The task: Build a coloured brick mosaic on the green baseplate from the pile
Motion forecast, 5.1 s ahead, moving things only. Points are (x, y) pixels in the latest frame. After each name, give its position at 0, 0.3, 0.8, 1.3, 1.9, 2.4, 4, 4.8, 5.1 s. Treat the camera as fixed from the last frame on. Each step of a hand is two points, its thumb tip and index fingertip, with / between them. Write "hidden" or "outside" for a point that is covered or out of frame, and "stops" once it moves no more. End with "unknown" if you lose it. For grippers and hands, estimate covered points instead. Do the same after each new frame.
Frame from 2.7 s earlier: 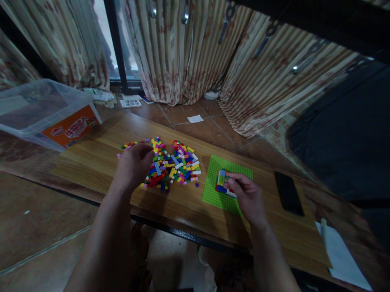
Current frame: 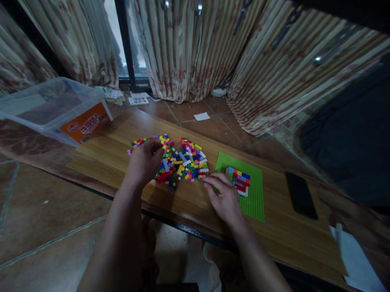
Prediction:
left hand: (163, 151)/(164, 148) (162, 152)/(163, 148) (163, 152)/(164, 148) (163, 151)/(164, 149) (165, 151)/(165, 148) (164, 151)/(164, 148) (162, 151)/(163, 149) (147, 153)/(150, 150) (148, 151)/(151, 149)
right hand: (207, 183)/(201, 180) (198, 182)/(192, 180) (198, 183)/(193, 181) (215, 180)/(211, 177) (241, 181)/(240, 181) (238, 181)/(238, 180) (233, 178)/(230, 176) (199, 182)/(193, 179) (172, 184)/(164, 175)

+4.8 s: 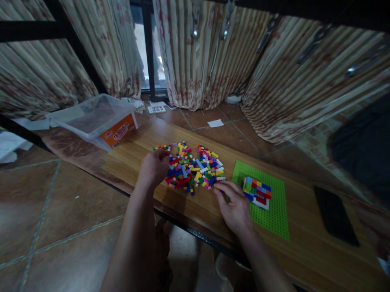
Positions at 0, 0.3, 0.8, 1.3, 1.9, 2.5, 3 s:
long red brick: hidden hidden (188, 180) (275, 192) (266, 195) (259, 196) (255, 200)
left hand: (169, 158)/(170, 156) (169, 157)/(172, 155) (171, 156)/(172, 155) (179, 157)/(178, 156) (178, 157)/(177, 155) (182, 159)/(180, 157) (182, 157)/(180, 156)
right hand: (217, 190)/(211, 187) (191, 189)/(183, 180) (190, 182)/(185, 179) (273, 192)/(269, 190) (268, 195)/(266, 197) (265, 195)/(263, 197) (299, 191)/(289, 195)

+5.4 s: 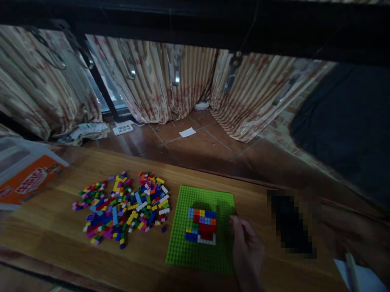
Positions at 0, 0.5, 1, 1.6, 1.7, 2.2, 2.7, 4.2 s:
white brick: (164, 211) (164, 211) (164, 211) (164, 211) (164, 211) (166, 209) (169, 207) (208, 256)
right hand: (234, 220)/(230, 221) (232, 219)/(227, 218) (228, 225)/(223, 224) (227, 230)/(223, 228) (229, 231)/(224, 228) (171, 214)/(164, 213) (168, 213)/(164, 215) (211, 269)/(210, 256)

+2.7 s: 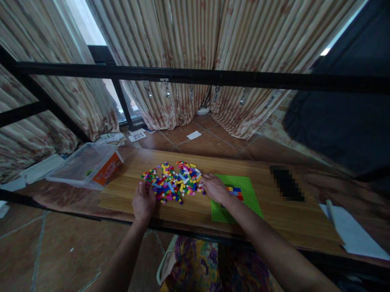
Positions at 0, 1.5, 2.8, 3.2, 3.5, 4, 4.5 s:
white brick: (202, 182) (237, 204) (192, 196) stops
long light blue brick: hidden hidden hidden hidden (183, 178) (218, 197) (245, 206)
right hand: (202, 186)/(200, 188) (241, 206)/(237, 204) (181, 177)/(182, 178) (181, 179)/(180, 180) (186, 179)/(184, 180) (222, 199)/(218, 196) (250, 209)/(248, 208)

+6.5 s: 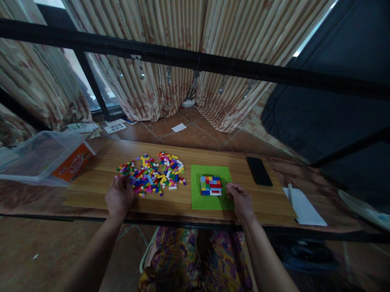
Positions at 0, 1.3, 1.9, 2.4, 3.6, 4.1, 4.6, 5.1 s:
long light blue brick: (150, 178) (150, 178) (148, 179) (149, 180) (194, 199) (216, 192) stops
right hand: (227, 186)/(227, 186) (152, 183)/(148, 182) (153, 183)/(149, 183) (155, 183)/(153, 182) (201, 201)/(201, 196) (220, 193)/(222, 192) (220, 190)/(221, 191) (219, 189)/(221, 190)

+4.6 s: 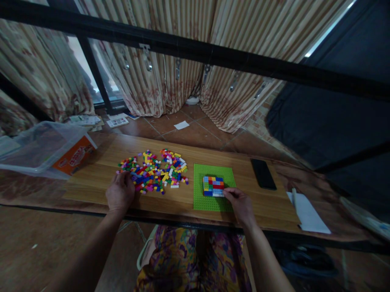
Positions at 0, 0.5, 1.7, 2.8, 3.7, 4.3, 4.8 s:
white brick: (175, 187) (175, 187) (175, 187) (175, 187) (174, 189) (192, 201) (217, 204)
right hand: (223, 191)/(224, 192) (222, 190)/(224, 191) (217, 188)/(222, 183) (219, 193)/(217, 189) (177, 191)/(172, 192) (196, 204)/(192, 203) (219, 206)/(217, 205)

